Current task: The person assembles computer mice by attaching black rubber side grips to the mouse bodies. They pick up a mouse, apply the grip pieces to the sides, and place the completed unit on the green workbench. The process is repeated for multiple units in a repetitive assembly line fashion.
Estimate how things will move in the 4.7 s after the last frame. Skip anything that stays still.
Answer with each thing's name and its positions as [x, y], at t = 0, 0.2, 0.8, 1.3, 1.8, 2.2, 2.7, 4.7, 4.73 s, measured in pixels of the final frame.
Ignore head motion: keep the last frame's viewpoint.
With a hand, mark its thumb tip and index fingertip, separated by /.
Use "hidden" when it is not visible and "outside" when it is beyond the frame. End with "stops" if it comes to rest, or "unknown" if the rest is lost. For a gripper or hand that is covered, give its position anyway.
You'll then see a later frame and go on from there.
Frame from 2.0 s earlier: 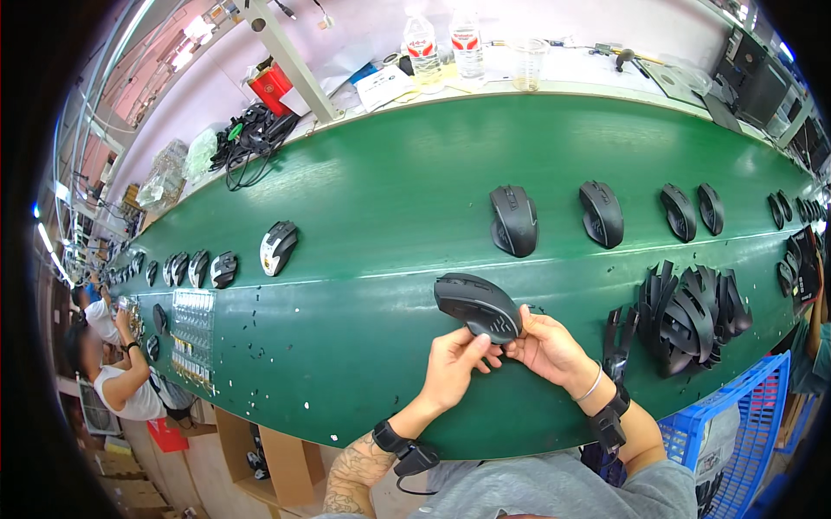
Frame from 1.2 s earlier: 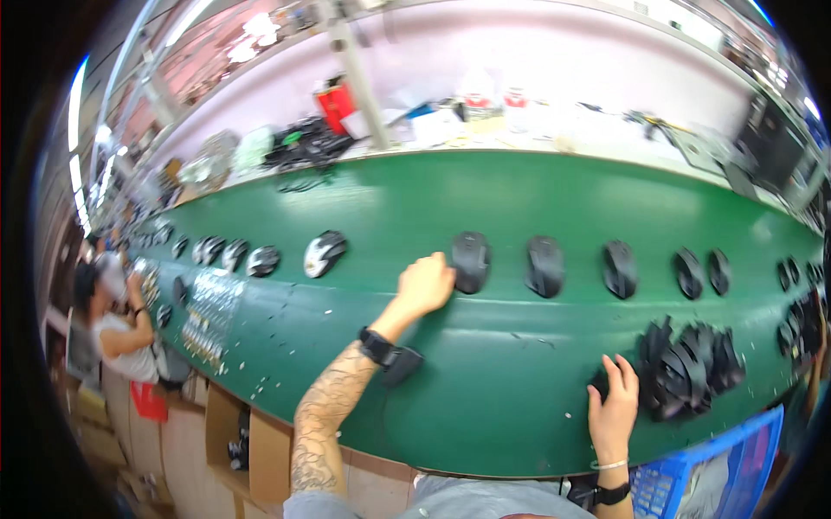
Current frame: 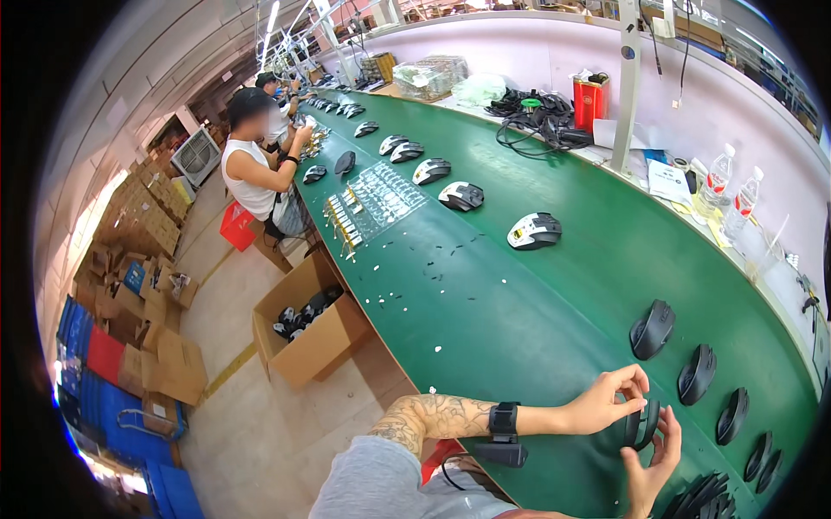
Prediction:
computer mouse body: [534, 231] [534, 231] [534, 231] [555, 233] [620, 365] [631, 404] [632, 417] [630, 409] [630, 410]
black U-shaped mouse grip cover: [641, 424] [643, 425] [657, 422] [665, 423] [658, 427] [633, 413] [634, 423] [632, 415] [632, 416]
left hand: [643, 404]/[643, 394] [643, 411]/[641, 402] [613, 306]/[605, 263] [564, 221]/[543, 215] [607, 332]/[616, 339] [615, 382]/[625, 378] [623, 433]/[625, 394] [608, 371]/[614, 388] [608, 373]/[614, 390]
right hand: [629, 447]/[671, 408] [619, 446]/[666, 411] [634, 438]/[656, 417] [638, 435]/[659, 417] [634, 438]/[675, 422] [603, 440]/[651, 415] [609, 441]/[650, 416] [649, 422]/[638, 422] [648, 423]/[638, 422]

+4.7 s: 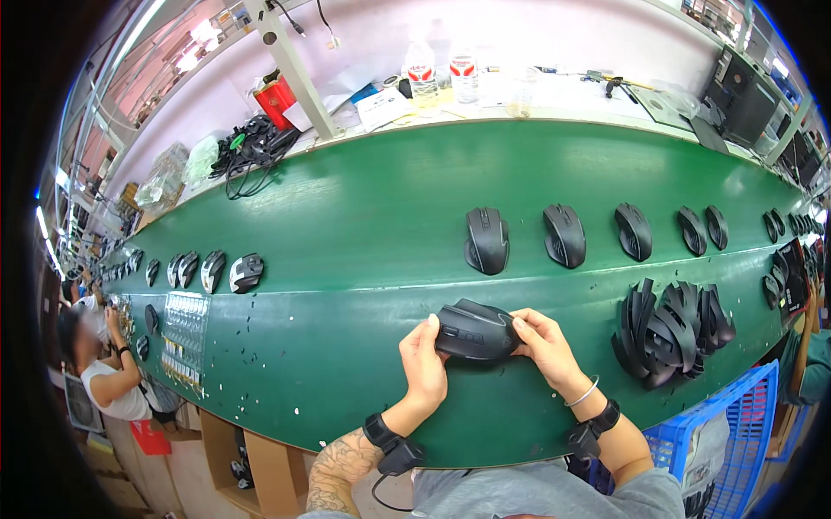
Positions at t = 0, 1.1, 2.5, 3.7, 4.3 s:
computer mouse body: [475, 331] [499, 322] [463, 291] [449, 251] [449, 251]
black U-shaped mouse grip cover: [483, 333] [503, 318] [467, 288] [450, 256] [450, 256]
black U-shaped mouse grip cover: hidden hidden [642, 306] [569, 355] [492, 345]
left hand: [430, 316]/[453, 323] [474, 342]/[492, 347] [437, 291]/[449, 312] [491, 354]/[499, 341] [466, 334]/[476, 336]
right hand: [513, 320]/[504, 326] [531, 307]/[502, 316] [596, 328]/[614, 299] [569, 352]/[568, 327] [494, 371]/[496, 311]

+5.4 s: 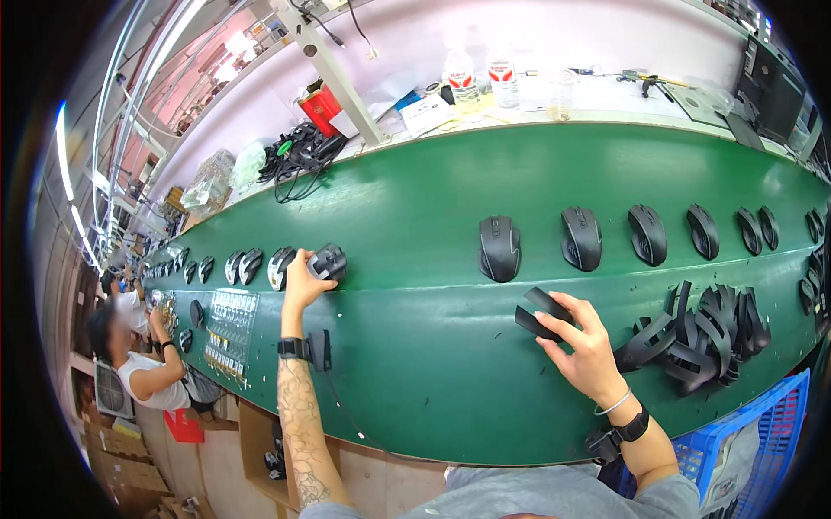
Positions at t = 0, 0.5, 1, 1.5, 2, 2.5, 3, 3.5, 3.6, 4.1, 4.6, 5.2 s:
computer mouse body: [326, 262] [472, 309] [494, 329] [498, 333] [501, 332] [485, 326] [488, 329] [501, 323] [503, 326] [506, 318] [505, 315] [490, 250]
black U-shaped mouse grip cover: [545, 315] [541, 315] [505, 336] [509, 338] [510, 337] [493, 328] [495, 331] [507, 322] [508, 324] [511, 315] [511, 311] [490, 255]
left hand: [335, 280]/[313, 255] [439, 294]/[466, 287] [464, 321]/[490, 309] [476, 330]/[500, 316] [523, 349]/[499, 323] [491, 335]/[474, 313] [454, 319]/[475, 315] [446, 316]/[491, 324] [452, 316]/[494, 326] [517, 346]/[529, 363] [507, 340]/[519, 360] [465, 260]/[461, 276]
right hand: [545, 343]/[544, 316] [538, 350]/[543, 312] [513, 372]/[533, 326] [517, 370]/[531, 322] [516, 373]/[525, 324] [531, 340]/[532, 357] [532, 340]/[532, 355] [552, 322]/[534, 337] [553, 322]/[538, 338] [555, 319]/[542, 336] [566, 324]/[561, 318] [632, 340]/[660, 305]

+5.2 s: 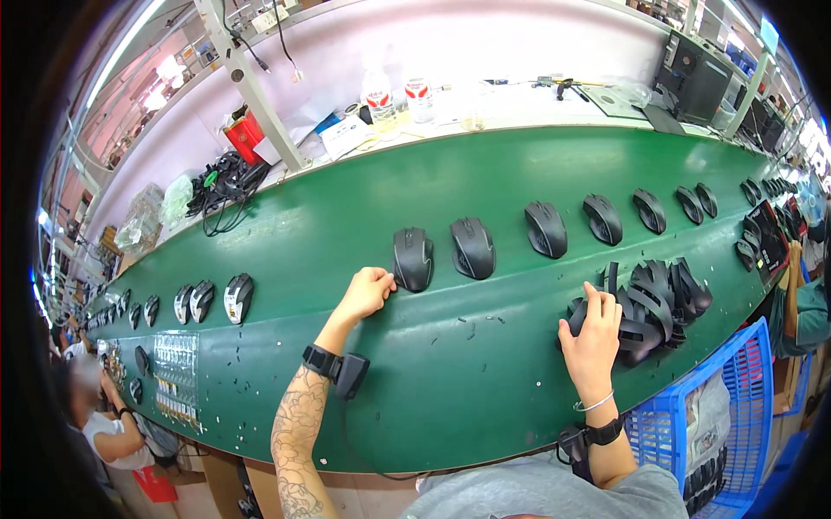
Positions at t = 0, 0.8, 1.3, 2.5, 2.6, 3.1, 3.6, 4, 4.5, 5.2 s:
computer mouse body: [238, 297] [238, 297] [238, 297] [399, 316] [408, 320] [430, 324] [434, 333] [418, 323] [422, 327] [425, 329]
black U-shaped mouse grip cover: [578, 320] [468, 339] [442, 345] [465, 318] [467, 316] [448, 334] [446, 342] [425, 331] [429, 335] [434, 335]
left hand: [393, 275]/[392, 291] [439, 326]/[449, 335] [420, 326]/[430, 335] [373, 303]/[397, 297] [387, 309]/[407, 304] [412, 336]/[424, 318] [455, 349]/[427, 323] [416, 340]/[406, 316] [421, 341]/[415, 321] [416, 338]/[419, 320]
right hand: [569, 325]/[590, 287] [487, 366]/[474, 310] [458, 366]/[442, 321] [479, 340]/[478, 296] [475, 343]/[481, 296] [453, 362]/[462, 316] [452, 369]/[452, 325] [462, 340]/[460, 339] [462, 341]/[469, 351] [460, 341]/[477, 353]

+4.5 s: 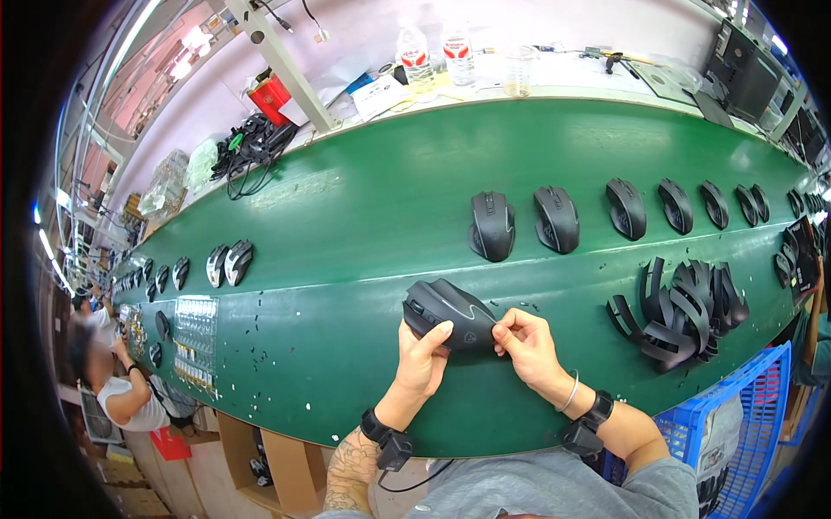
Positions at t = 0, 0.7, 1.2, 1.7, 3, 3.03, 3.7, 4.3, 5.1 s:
computer mouse body: [449, 315] [453, 316] [453, 317] [455, 324] [474, 311] [476, 310] [444, 278] [435, 228] [435, 228]
black U-shaped mouse grip cover: [457, 318] [461, 319] [460, 320] [461, 326] [479, 307] [481, 306] [448, 273] [435, 233] [435, 233]
black U-shaped mouse grip cover: [623, 318] [623, 318] [623, 318] [623, 318] [623, 318] [623, 318] [591, 315] [551, 310] [514, 312]
left hand: [447, 324]/[443, 300] [442, 320]/[448, 299] [446, 320]/[446, 302] [467, 333]/[443, 307] [477, 340]/[494, 354] [476, 339]/[493, 354] [420, 289]/[427, 308] [453, 278]/[442, 252] [488, 308]/[497, 306]
right hand: [492, 326]/[498, 337] [490, 327]/[506, 340] [488, 327]/[492, 335] [490, 333]/[490, 333] [518, 294]/[489, 317] [518, 294]/[490, 317] [604, 315]/[602, 280] [543, 315]/[534, 285] [516, 337]/[519, 286]

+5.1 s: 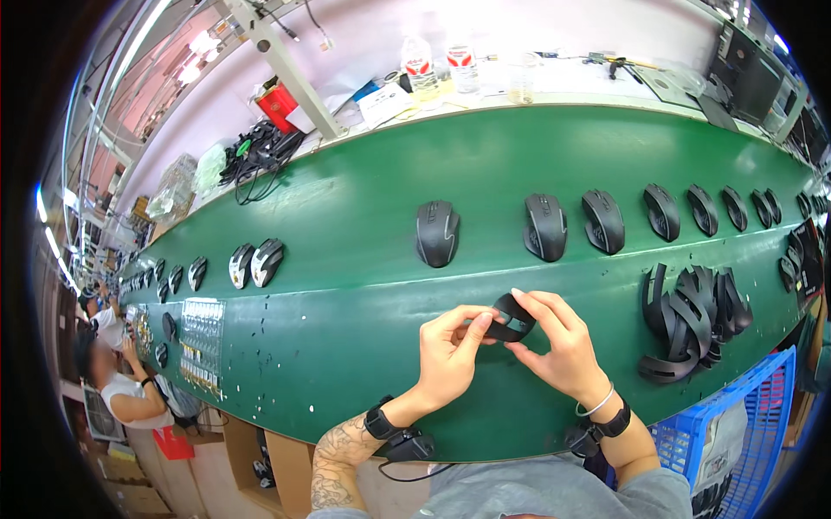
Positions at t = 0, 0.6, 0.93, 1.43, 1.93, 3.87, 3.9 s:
computer mouse body: [267, 262] [267, 262] [279, 254] [405, 284] [459, 319] [472, 320] [473, 320]
black U-shaped mouse grip cover: [510, 319] [489, 332] [501, 319] [504, 316] [475, 328] stops
left hand: [486, 315]/[495, 313] [312, 241]/[287, 231] [290, 273]/[260, 258] [373, 273]/[404, 264] [438, 306]/[443, 296] [418, 304]/[449, 308] [419, 304]/[450, 308]
right hand: [514, 344]/[517, 294] [509, 350]/[498, 325] [512, 340]/[502, 318] [508, 348]/[507, 311] [488, 365]/[506, 311] [514, 319]/[507, 327] [517, 317]/[509, 326]

